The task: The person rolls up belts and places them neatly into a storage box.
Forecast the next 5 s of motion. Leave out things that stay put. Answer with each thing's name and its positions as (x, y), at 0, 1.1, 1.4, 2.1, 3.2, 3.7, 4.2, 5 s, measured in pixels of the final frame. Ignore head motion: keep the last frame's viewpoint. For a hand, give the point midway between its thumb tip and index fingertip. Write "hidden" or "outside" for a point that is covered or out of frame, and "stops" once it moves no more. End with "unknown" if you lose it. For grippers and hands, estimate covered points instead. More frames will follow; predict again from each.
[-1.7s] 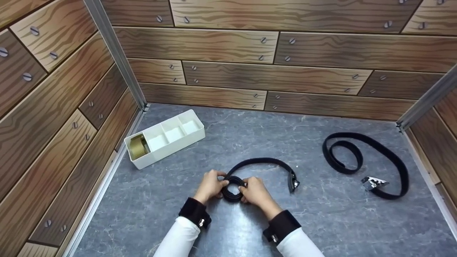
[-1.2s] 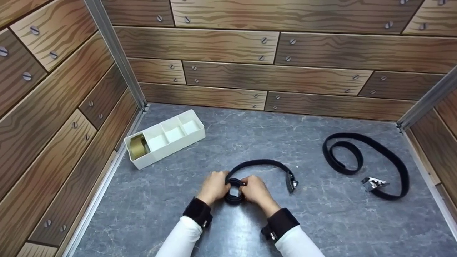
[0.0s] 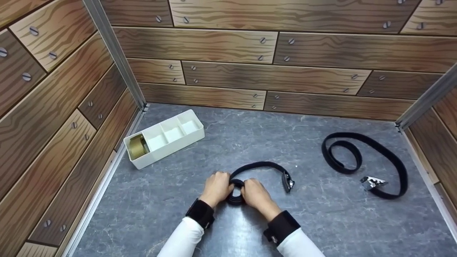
right hand: (251, 191) (249, 188) (252, 192) (258, 181) (279, 184) (247, 188) (249, 189) (250, 190)

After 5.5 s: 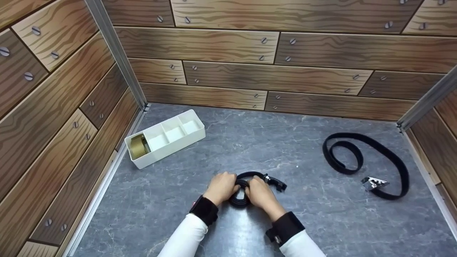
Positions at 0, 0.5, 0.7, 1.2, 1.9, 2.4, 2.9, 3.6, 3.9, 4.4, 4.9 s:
black belt with metal buckle: (241, 183) (243, 183) (244, 183) (245, 183) (244, 183) (245, 184) (247, 180) (250, 170) (250, 169) (243, 168) (224, 163)
left hand: (243, 186) (243, 185) (244, 185) (245, 184) (244, 189) (245, 189) (250, 178) (253, 170) (254, 169) (246, 167) (226, 162)
right hand: (254, 191) (257, 191) (257, 190) (255, 189) (255, 189) (258, 195) (260, 183) (262, 170) (259, 170) (253, 171) (248, 173)

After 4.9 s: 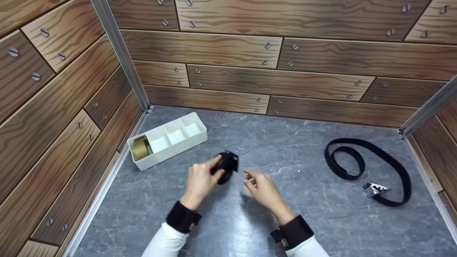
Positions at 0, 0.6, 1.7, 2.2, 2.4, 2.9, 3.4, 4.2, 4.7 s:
black belt with metal buckle: (226, 166) (170, 141) (156, 134) (155, 135) (155, 135) (155, 136) (157, 140) stops
black belt with silver buckle: (363, 160) (363, 160) (363, 160) (363, 160) (363, 160) (363, 160) (363, 160) (342, 145) (282, 144)
left hand: (228, 165) (174, 142) (164, 138) (170, 142) (169, 142) (170, 143) (208, 177) (221, 195) (232, 189)
right hand: (250, 177) (271, 191) (276, 194) (276, 193) (276, 193) (278, 194) (317, 175) (313, 171) (261, 182)

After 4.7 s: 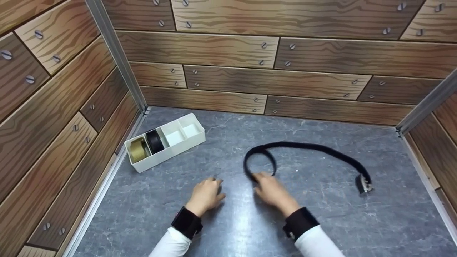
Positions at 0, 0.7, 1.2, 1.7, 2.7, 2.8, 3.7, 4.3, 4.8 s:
black belt with silver buckle: (280, 144) (253, 149) (253, 148) (254, 148) (252, 148) (252, 149) (250, 151) stops
left hand: (231, 189) (240, 191) (243, 189) (243, 190) (248, 195) (248, 195) (230, 200) (227, 198) (225, 196)
right hand: (260, 182) (255, 188) (258, 188) (256, 194) (253, 195) (253, 194) (327, 178) (266, 169) (257, 160)

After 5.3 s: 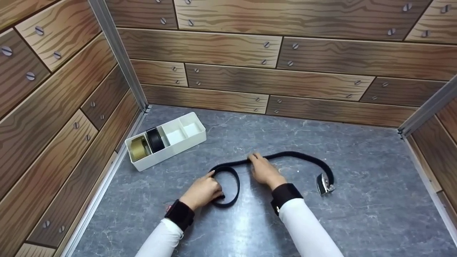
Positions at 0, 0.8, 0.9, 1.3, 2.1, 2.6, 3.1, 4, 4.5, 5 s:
black belt with silver buckle: (244, 162) (243, 164) (243, 164) (243, 164) (248, 166) (264, 163) (270, 162) (259, 154) stops
right hand: (256, 164) (255, 166) (255, 166) (255, 166) (263, 166) (287, 161) (297, 160) (265, 167) (238, 190) (235, 193)

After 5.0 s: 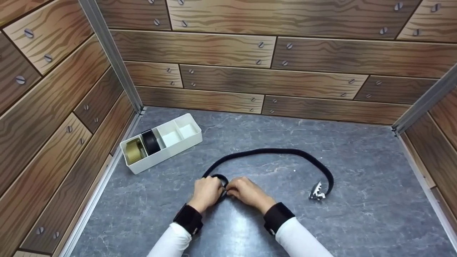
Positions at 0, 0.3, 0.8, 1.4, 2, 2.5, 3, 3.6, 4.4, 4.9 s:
left hand: (228, 191) (228, 195) (227, 196) (226, 196) (213, 182) (210, 187) (217, 185) (223, 187) stops

